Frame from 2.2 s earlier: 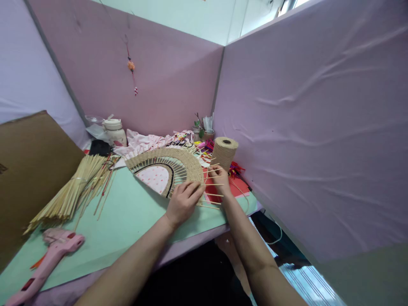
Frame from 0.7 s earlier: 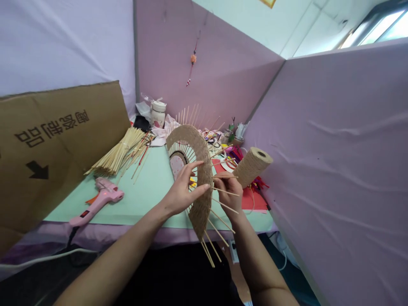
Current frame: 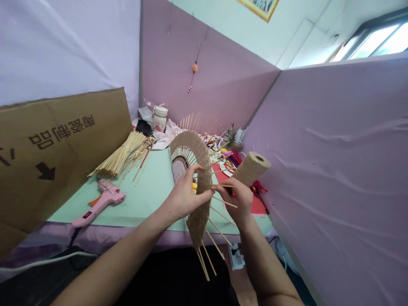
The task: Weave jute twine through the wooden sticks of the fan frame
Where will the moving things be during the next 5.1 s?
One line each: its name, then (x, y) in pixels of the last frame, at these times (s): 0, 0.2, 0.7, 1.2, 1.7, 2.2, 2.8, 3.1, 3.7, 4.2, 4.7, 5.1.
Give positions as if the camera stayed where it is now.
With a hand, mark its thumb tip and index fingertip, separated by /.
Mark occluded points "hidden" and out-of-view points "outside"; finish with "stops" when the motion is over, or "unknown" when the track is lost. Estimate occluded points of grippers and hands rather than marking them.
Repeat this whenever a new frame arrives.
woven fan frame with wooden sticks: (198, 177) (197, 176) (198, 176) (196, 176) (197, 176) (192, 183) (193, 181) (194, 179) (200, 179) (195, 180) stops
jute twine strand: (214, 187) (223, 187) (234, 172) (219, 175) (214, 168) (214, 171) (228, 168) (232, 160) (217, 156) (211, 157) (206, 153) (212, 149)
left hand: (211, 190)/(204, 170) (208, 189)/(202, 170) (208, 190)/(203, 172) (208, 190)/(201, 172) (208, 190)/(198, 162) (212, 177)/(202, 168) (209, 179)/(201, 170) (209, 181)/(203, 171) (215, 180)/(206, 168) (206, 167)/(200, 166) (202, 156)/(197, 156) (206, 159)/(196, 159)
right hand: (213, 186)/(217, 189) (223, 188)/(225, 190) (240, 173)/(239, 175) (218, 175)/(218, 178) (213, 167)/(212, 172) (212, 169)/(209, 172) (229, 171)/(229, 170) (237, 161)/(235, 161) (215, 155)/(214, 158) (211, 154)/(211, 159) (206, 151)/(206, 155) (209, 147)/(211, 152)

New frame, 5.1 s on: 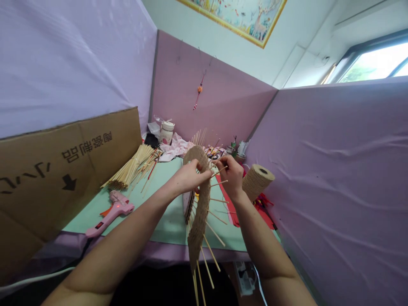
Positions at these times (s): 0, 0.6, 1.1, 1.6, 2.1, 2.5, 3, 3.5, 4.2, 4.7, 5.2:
jute twine strand: (218, 162) (225, 147) (215, 152) (210, 154) (208, 152) (216, 140) (212, 135) (205, 147) (209, 132) (204, 133) (205, 151)
left hand: (213, 172)/(203, 172) (214, 171)/(203, 172) (212, 173)/(204, 173) (213, 172)/(200, 167) (212, 172)/(209, 162) (211, 172)/(210, 162) (211, 171)/(209, 163) (210, 172)/(209, 163) (211, 174)/(210, 163) (210, 175)/(210, 163) (200, 161)/(200, 148)
right hand: (215, 160)/(217, 165) (226, 144)/(224, 148) (214, 151)/(215, 155) (206, 154)/(208, 158) (208, 152)/(210, 156) (218, 139)/(215, 143) (213, 132)/(212, 136) (200, 147)/(203, 150) (209, 130)/(208, 133) (204, 130)/(205, 131) (193, 149)/(194, 152)

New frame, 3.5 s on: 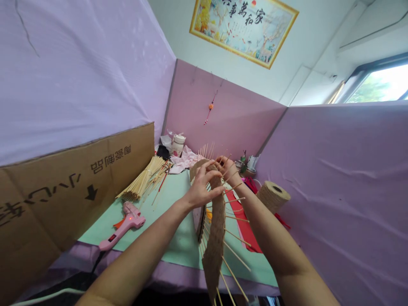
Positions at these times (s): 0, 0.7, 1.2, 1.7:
jute twine strand: (217, 162) (222, 148) (217, 147) (216, 165)
left hand: (223, 188)/(222, 178) (224, 190)/(223, 178) (223, 190)/(223, 179) (213, 176)/(213, 163)
right hand: (212, 161)/(215, 164) (222, 146)/(221, 148) (216, 144)/(217, 146) (204, 162)/(205, 166)

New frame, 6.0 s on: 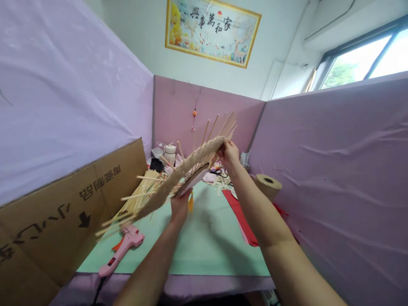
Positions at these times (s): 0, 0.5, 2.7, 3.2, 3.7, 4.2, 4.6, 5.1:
woven fan frame with wooden sticks: (190, 167) (180, 153) (214, 190) (212, 195) (210, 201) stops
jute twine strand: (224, 144) hidden hidden hidden hidden (247, 210) (249, 211) (251, 212)
left hand: (190, 188)/(186, 183) (190, 176)/(183, 173) unknown

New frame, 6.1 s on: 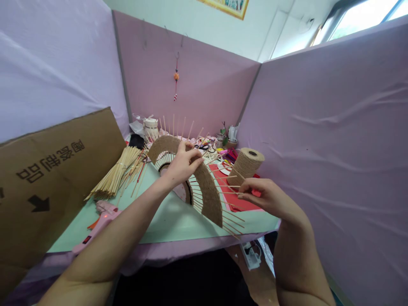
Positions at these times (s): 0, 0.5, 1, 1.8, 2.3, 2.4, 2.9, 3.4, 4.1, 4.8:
jute twine strand: (240, 180) (241, 181) (247, 169) (242, 167) (215, 187) (214, 185) (228, 155) (262, 167) (288, 139) (240, 221)
left hand: (202, 159)/(201, 161) (202, 159)/(202, 161) (203, 159)/(202, 161) (202, 160)/(201, 162) (209, 168)/(207, 160) (208, 169)/(205, 163) (205, 169)/(199, 167) stops
right hand: (237, 196)/(242, 199) (242, 195)/(246, 198) (248, 168)/(252, 173) (240, 166)/(244, 172) (206, 189)/(211, 193) (207, 189)/(211, 194) (234, 147)/(233, 150) (278, 159)/(275, 162) (336, 89)/(316, 91) (266, 192)/(260, 185)

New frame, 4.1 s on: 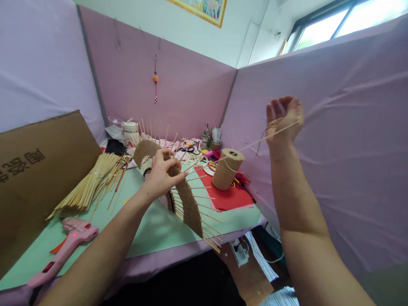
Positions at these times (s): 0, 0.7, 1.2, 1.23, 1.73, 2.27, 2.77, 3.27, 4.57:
jute twine strand: (261, 140) (225, 221) (229, 189) (231, 184) (283, 176) (250, 226) (236, 221) (255, 201) (240, 221)
right hand: (296, 95)/(281, 96) (246, 191)/(242, 184) (227, 144)/(228, 145) (232, 141)/(233, 142) (338, 151)/(326, 150) (246, 190)/(248, 185) (221, 154)/(222, 159) (260, 161)/(265, 165) (277, 208)/(273, 204)

